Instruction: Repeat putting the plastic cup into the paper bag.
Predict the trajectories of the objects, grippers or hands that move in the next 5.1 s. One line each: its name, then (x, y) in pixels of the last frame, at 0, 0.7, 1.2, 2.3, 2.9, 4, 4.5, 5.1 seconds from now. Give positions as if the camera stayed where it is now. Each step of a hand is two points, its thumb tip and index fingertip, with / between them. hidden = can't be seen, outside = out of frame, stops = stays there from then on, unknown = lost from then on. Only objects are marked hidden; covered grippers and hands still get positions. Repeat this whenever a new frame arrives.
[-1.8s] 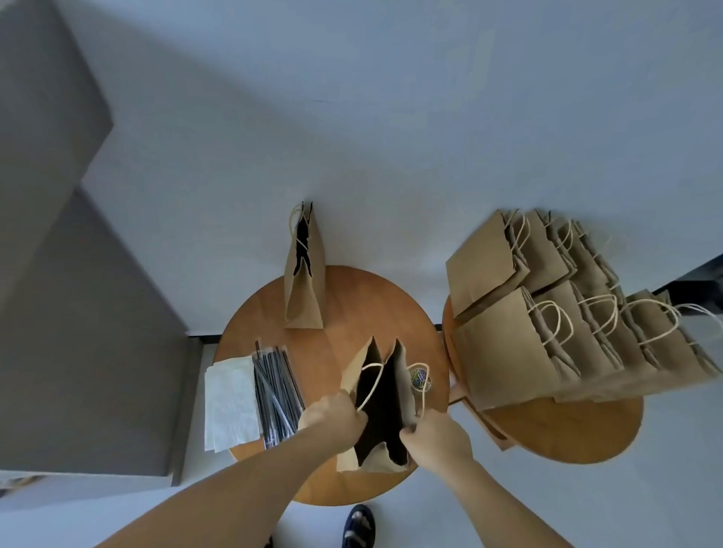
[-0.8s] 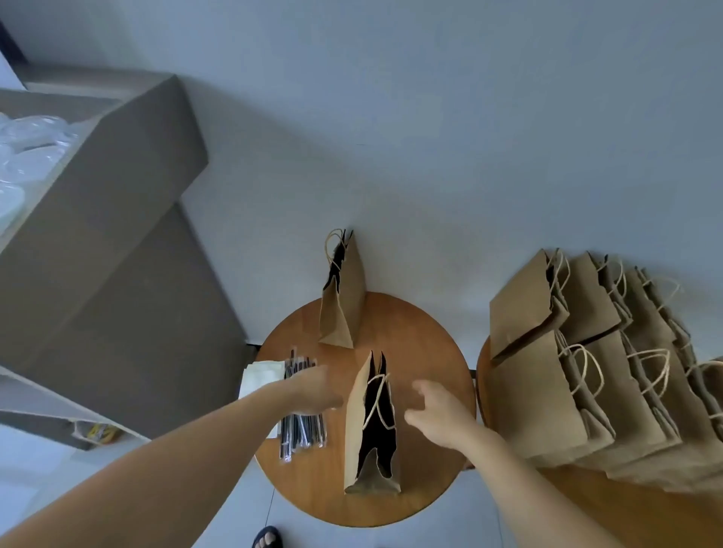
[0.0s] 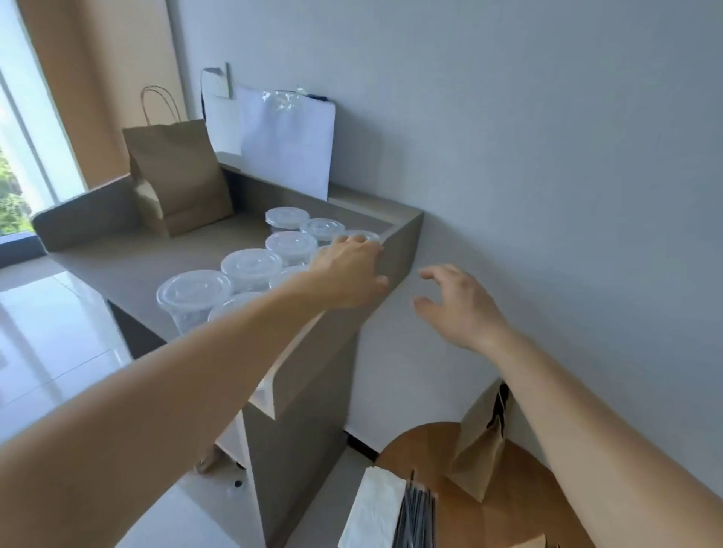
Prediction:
brown paper bag: (531, 542) (531, 542) (531, 542) (531, 542) (531, 542) outside outside outside
clear lidded plastic cup: (287, 221) (259, 219) (266, 224) (583, 338) (625, 521) outside outside outside
left hand: (384, 277)/(379, 244) (239, 226)/(240, 209) (236, 228)/(237, 212) (509, 335)/(503, 301) outside outside outside outside
right hand: (413, 296)/(419, 271) (262, 221)/(283, 207) (258, 225)/(281, 205) (560, 322)/(591, 280) (598, 507)/(629, 469) outside outside outside

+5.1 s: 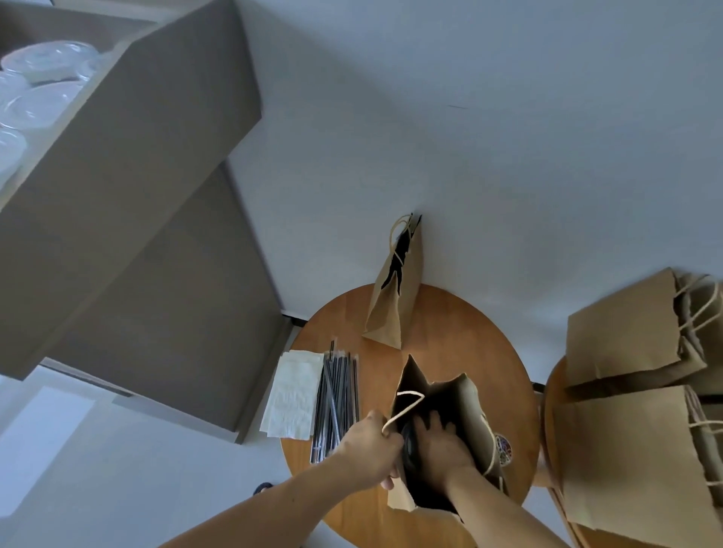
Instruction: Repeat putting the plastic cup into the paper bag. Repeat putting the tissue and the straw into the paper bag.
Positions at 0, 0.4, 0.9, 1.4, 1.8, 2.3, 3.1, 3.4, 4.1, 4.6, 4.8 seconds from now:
clear lidded plastic cup: (413, 446) (433, 452) hidden hidden hidden hidden hidden hidden hidden hidden hidden
white tissue: hidden hidden hidden (295, 386) (295, 386) (295, 386) (294, 382) (294, 381) (338, 304) (413, 299) (454, 319)
wrapped black straw: hidden hidden hidden hidden hidden hidden (333, 394) (340, 399) (334, 317) (401, 307) (443, 323)
left hand: (390, 437)/(393, 437) (412, 453)/(400, 427) (314, 354)/(311, 338) (280, 369)/(282, 362) (272, 381)/(274, 375) (268, 384)/(271, 381) (285, 373)/(286, 375) (289, 371)/(291, 372) (339, 306)/(340, 305) (407, 291)/(414, 296) (438, 308)/(446, 298)
right hand: (410, 456)/(413, 415) (446, 398)/(436, 382) (338, 341)/(351, 337) (310, 394)/(319, 407) (315, 402)/(317, 415) (308, 397)/(308, 407) (335, 412)/(346, 414) (343, 412)/(342, 420) (328, 349)/(330, 351) (396, 312)/(401, 295) (436, 321)/(446, 311)

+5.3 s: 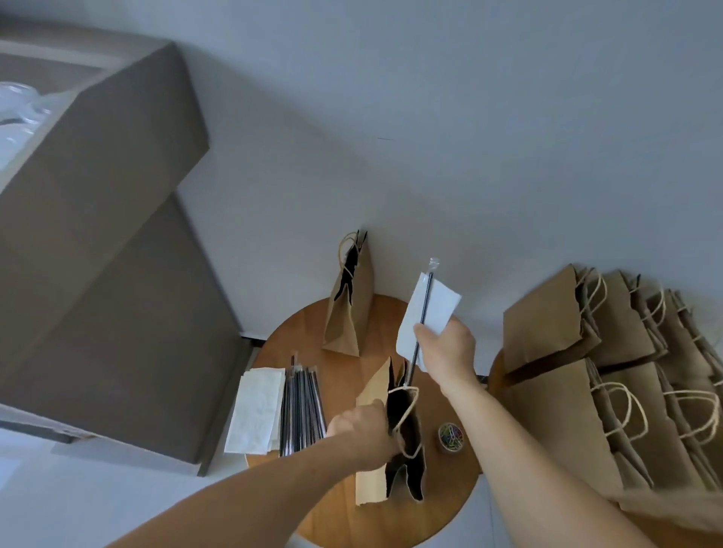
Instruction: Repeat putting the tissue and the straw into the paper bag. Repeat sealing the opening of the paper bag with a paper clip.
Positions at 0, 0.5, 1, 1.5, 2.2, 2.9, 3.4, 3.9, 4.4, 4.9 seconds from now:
brown paper bag: (389, 438) (397, 449) (398, 436) (396, 440) (392, 433) (396, 408) (404, 396) (407, 398) (402, 398) (396, 399)
white tissue: (427, 318) (397, 402) (380, 436) (382, 444) hidden hidden hidden hidden hidden hidden
wrapped black straw: (423, 322) (397, 399) (375, 426) (388, 436) hidden hidden hidden hidden hidden hidden
paper clip: hidden hidden hidden hidden hidden hidden hidden hidden (441, 413) (401, 368)
left hand: (397, 435)/(378, 421) (361, 424)/(366, 442) (356, 427)/(362, 448) (365, 422)/(363, 424) (417, 472)/(406, 434) (385, 384)/(388, 378) (390, 365)/(393, 370) (389, 372)/(392, 374) (389, 373)/(394, 373) (391, 375)/(388, 380)
right hand: (419, 323)/(428, 318) (400, 402)/(396, 397) (389, 433)/(387, 440) (390, 403)/(394, 386) (412, 422)/(396, 434) (423, 379)/(422, 375) (473, 404)/(468, 405) (457, 430)/(459, 433) (439, 417)/(436, 408) (406, 369)/(405, 362)

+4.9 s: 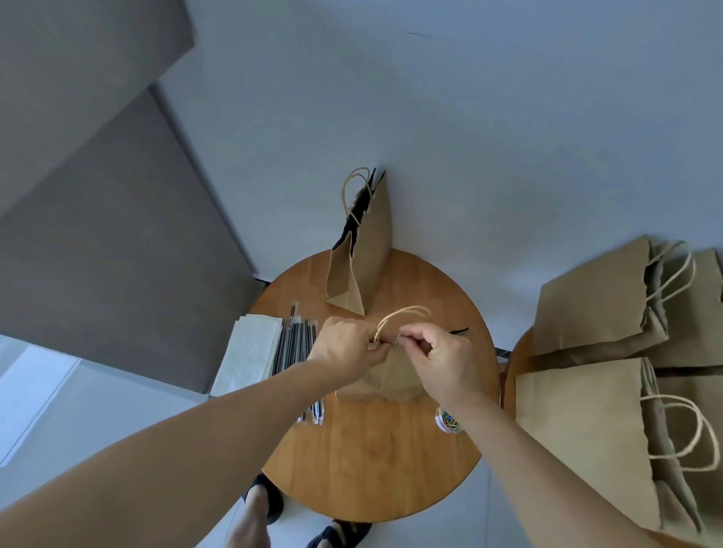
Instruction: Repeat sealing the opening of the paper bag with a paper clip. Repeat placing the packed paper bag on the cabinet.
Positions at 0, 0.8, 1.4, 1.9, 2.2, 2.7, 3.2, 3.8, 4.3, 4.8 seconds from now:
brown paper bag: (393, 368) (393, 366) (394, 369) (397, 370) (399, 351) (287, 280) hidden hidden hidden outside
paper clip: (399, 338) (393, 343) (400, 348) (397, 349) (393, 305) (290, 157) hidden hidden hidden outside
left hand: (386, 343)/(379, 350) (385, 337)/(386, 346) (378, 347)/(384, 319) (340, 352)/(351, 351) (335, 318)/(337, 327) (156, 197)/(182, 226) unknown
right hand: (405, 340)/(404, 331) (401, 344)/(406, 346) (427, 343)/(431, 339) (449, 357)/(448, 351) (458, 323)/(456, 325) (431, 193)/(435, 208) unknown

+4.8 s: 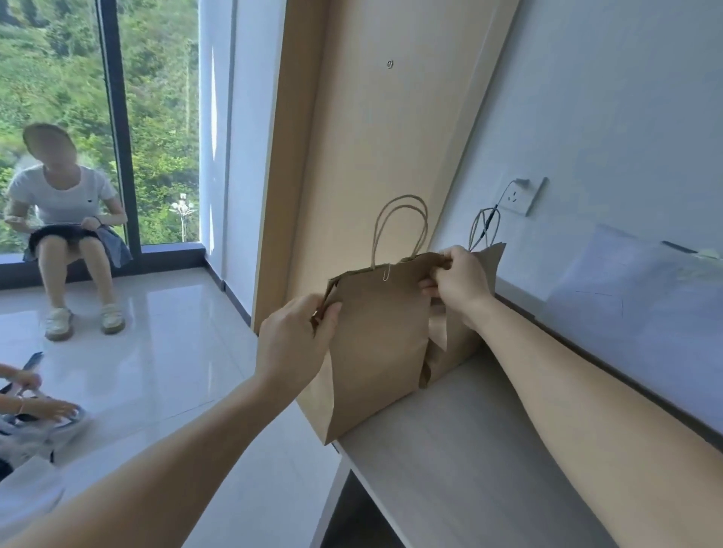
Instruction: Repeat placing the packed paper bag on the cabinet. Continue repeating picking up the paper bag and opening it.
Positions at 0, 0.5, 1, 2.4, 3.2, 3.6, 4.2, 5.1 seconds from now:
brown paper bag: (373, 345) (380, 343) (368, 323) stops
left hand: (332, 301)/(321, 321) (345, 298)/(327, 322) (444, 346)/(438, 295) outside outside outside unknown
right hand: (439, 271)/(431, 265) (451, 266)/(446, 260) (481, 330)/(496, 295) unknown

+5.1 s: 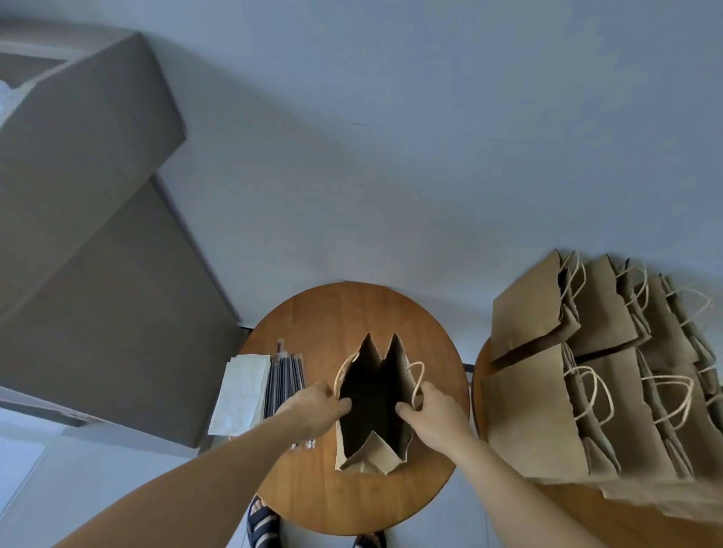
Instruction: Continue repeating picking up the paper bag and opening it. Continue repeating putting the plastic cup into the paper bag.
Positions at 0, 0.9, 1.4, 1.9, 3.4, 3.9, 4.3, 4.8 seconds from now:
brown paper bag: (374, 407) (350, 412) (350, 412) (350, 412) (350, 412) (350, 412) (352, 413) (364, 401)
clear lidded plastic cup: hidden outside outside outside (367, 270) (378, 310) (372, 323) (382, 373)
left hand: (351, 399)/(338, 398) (198, 242)/(176, 199) outside outside (316, 271)/(309, 236) (354, 409)/(349, 349) (347, 386)/(343, 393) (333, 383)/(331, 382)
right hand: (395, 402)/(408, 395) (289, 260)/(303, 226) outside outside (354, 282)/(363, 206) (367, 321)/(384, 261) (358, 332)/(389, 282) (377, 400)/(368, 332)

